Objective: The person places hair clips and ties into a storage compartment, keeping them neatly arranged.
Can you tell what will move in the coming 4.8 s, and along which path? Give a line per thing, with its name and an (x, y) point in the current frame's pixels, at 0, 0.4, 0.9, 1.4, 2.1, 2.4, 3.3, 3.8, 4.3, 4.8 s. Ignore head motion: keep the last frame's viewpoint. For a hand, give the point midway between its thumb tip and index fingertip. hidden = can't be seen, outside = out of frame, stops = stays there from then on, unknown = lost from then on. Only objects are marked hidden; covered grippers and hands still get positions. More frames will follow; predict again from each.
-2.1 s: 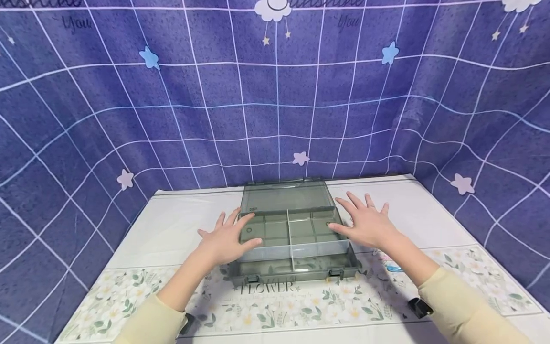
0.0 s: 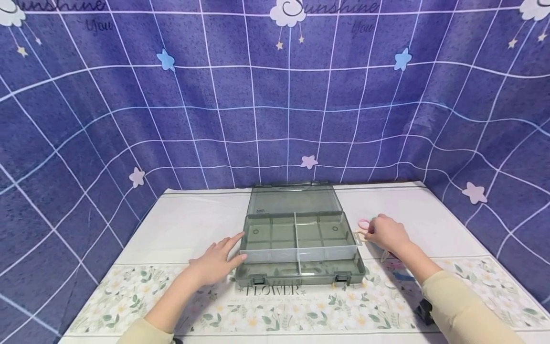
cream hair tie: (363, 236) (361, 237) (361, 238) (362, 237) (365, 225) (357, 219) (315, 212) (294, 211) (270, 217) (261, 222)
right hand: (362, 237) (362, 239) (363, 239) (363, 237) (366, 223) (359, 218) (316, 210) (296, 210) (273, 215) (260, 221)

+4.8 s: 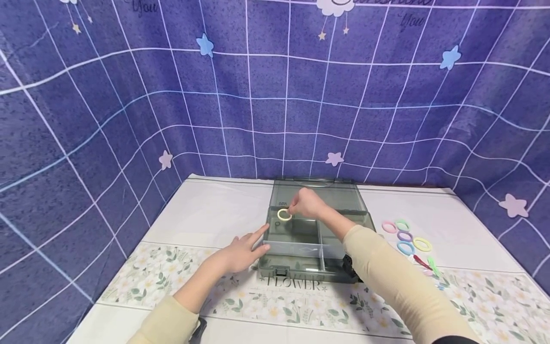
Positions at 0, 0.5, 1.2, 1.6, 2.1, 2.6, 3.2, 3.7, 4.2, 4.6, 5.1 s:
cream hair tie: (284, 214) (277, 220) (278, 226) stops
right hand: (284, 214) (277, 218) (276, 220) (274, 208) (300, 192) (341, 188) (374, 206) (385, 218) stops

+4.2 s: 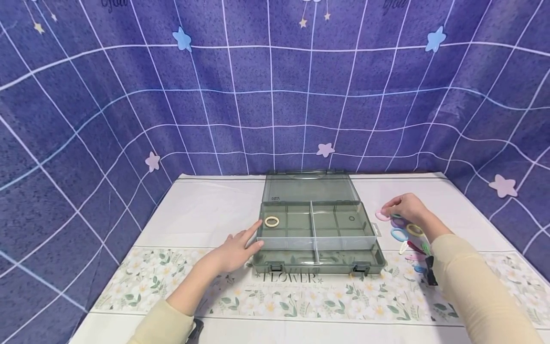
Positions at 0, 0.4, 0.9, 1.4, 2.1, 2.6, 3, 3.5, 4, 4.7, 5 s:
pink hair tie: (382, 216) (382, 216) (383, 215) (379, 204) (363, 191) (349, 190) (337, 188) (321, 188) (307, 194) (294, 202) (291, 206)
right hand: (377, 212) (377, 213) (379, 209) (374, 200) (359, 187) (345, 187) (333, 185) (318, 184) (302, 189) (289, 199) (285, 201)

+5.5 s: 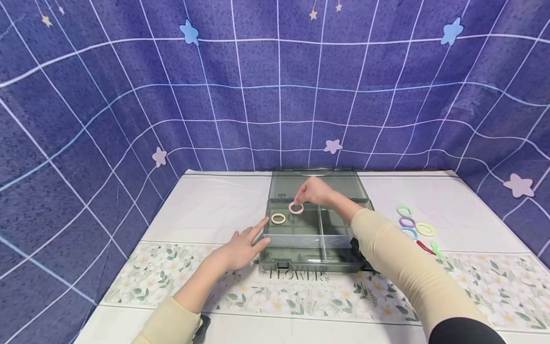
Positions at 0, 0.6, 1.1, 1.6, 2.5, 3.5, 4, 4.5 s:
right hand: (290, 203) (288, 206) (290, 201) (313, 182) (380, 182) (400, 202) (398, 207) (401, 208)

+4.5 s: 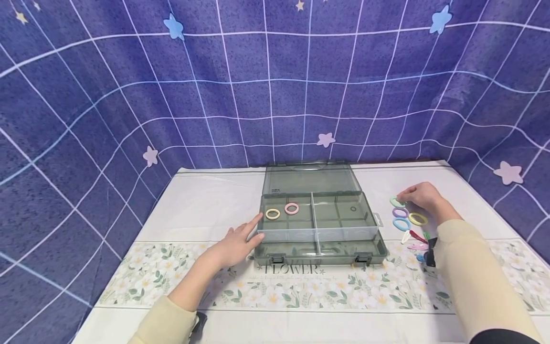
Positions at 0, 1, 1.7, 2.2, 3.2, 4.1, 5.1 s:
mint green hair tie: (397, 203) (376, 184) (352, 178) (331, 178) (306, 191) (304, 198) (304, 201)
right hand: (394, 199) (369, 179) (347, 175) (326, 176) (299, 188) (297, 193) (298, 195)

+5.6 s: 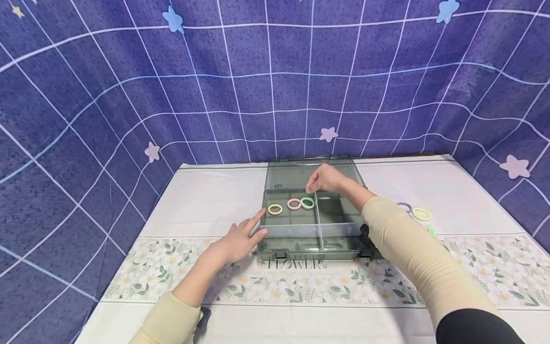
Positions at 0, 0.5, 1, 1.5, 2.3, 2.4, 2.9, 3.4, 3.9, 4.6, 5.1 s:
purple hair tie: (405, 206) (405, 206) (405, 206) (405, 206) (405, 206) (404, 209) (404, 207) (396, 200) (378, 185) (355, 180) (335, 179)
right hand: (302, 192) (306, 183) (335, 172) (376, 184) (396, 205) (395, 205) (397, 204) (390, 196) (371, 182) (347, 176) (328, 176)

